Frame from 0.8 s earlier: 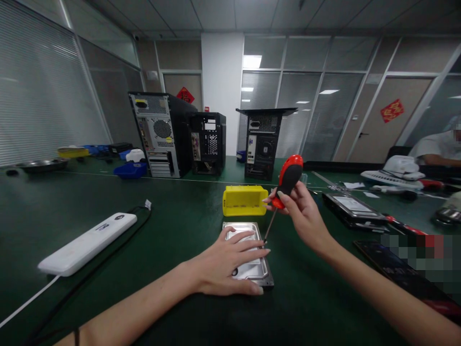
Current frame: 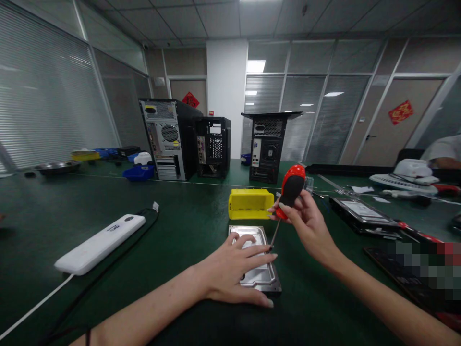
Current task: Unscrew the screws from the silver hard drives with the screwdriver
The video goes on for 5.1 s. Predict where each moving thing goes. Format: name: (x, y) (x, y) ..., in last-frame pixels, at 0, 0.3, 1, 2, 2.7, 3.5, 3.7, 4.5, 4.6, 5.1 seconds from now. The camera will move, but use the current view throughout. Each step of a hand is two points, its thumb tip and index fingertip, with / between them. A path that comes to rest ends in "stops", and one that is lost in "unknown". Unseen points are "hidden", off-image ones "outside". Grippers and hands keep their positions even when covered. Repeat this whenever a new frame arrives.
red and black screwdriver: (288, 197) (291, 197) (308, 196) (319, 256) stops
right hand: (283, 205)/(284, 192) (276, 211)/(286, 194) (287, 195)/(299, 165) (287, 258)/(275, 253) (287, 259)/(279, 259) (275, 255)/(265, 249) (276, 254)/(265, 249) stops

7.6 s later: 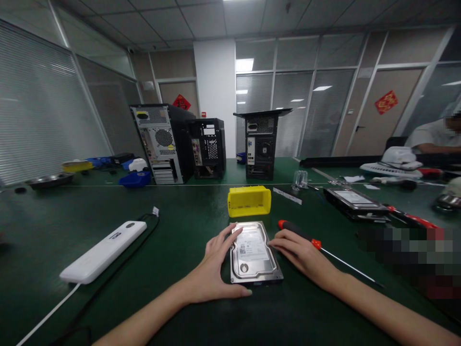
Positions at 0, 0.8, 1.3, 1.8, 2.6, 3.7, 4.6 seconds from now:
red and black screwdriver: (313, 242) (313, 242) (313, 242) (303, 232) (285, 182) (282, 187) (282, 187)
left hand: (249, 300)/(242, 229) (250, 300)/(238, 225) (249, 296)/(232, 221) (282, 295)/(285, 250) (277, 293)/(280, 241) unknown
right hand: (280, 250)/(266, 245) (278, 247)/(269, 244) (279, 249)/(268, 246) (299, 239)/(294, 224) (283, 188)/(279, 171) (277, 195)/(283, 172) (278, 195)/(282, 170)

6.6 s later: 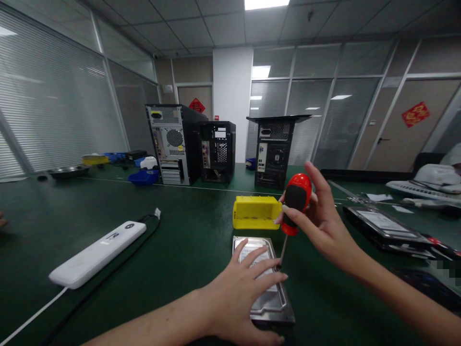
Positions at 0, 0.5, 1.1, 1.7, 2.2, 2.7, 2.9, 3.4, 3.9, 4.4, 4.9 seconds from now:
left hand: outside/(293, 279) outside/(293, 277) outside/(292, 278) outside/(295, 278) outside/(297, 277) outside/(293, 279) outside/(294, 279) (284, 345)/(294, 278) stops
right hand: (288, 212)/(303, 166) (296, 186)/(291, 169) (304, 177)/(289, 174) (298, 178)/(281, 175) (304, 175)/(288, 173) (301, 177)/(290, 176) (301, 177)/(284, 174) (304, 176)/(287, 172) (299, 177)/(286, 173) (292, 183)/(291, 179) (289, 183)/(294, 181)

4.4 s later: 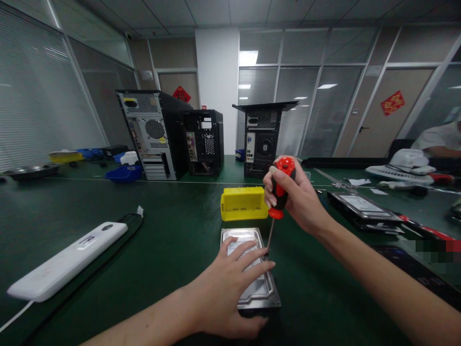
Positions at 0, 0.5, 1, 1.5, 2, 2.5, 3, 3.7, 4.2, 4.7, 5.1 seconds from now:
right hand: (275, 171)/(274, 167) (272, 171)/(277, 169) (276, 169)/(273, 170) (281, 164)/(270, 164) (285, 162)/(265, 162) (280, 166)/(269, 159) (269, 174)/(274, 171) (273, 169)/(273, 167) (269, 171)/(276, 174) (282, 161)/(275, 170) (283, 163)/(263, 166)

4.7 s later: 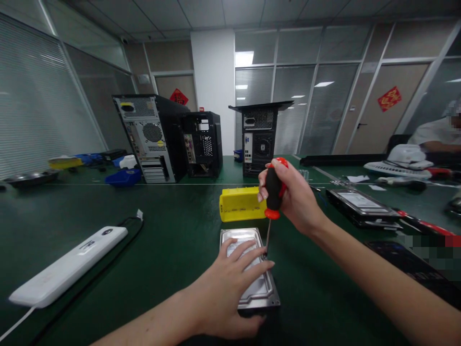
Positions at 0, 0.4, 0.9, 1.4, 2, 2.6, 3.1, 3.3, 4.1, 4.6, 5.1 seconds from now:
red and black screwdriver: (274, 194) (268, 194) (274, 197) (268, 196) (269, 193) (265, 194) (264, 195) (271, 195) (269, 199) (273, 196) (270, 195)
right hand: (275, 161)/(270, 170) (277, 163)/(259, 167) (292, 152)/(266, 177) (269, 158)/(263, 170) (254, 172)/(258, 172) (256, 170)/(253, 169) (252, 186)/(252, 173) (252, 186)/(261, 174) (257, 184)/(257, 174) (263, 177)/(263, 174) (267, 173)/(258, 170)

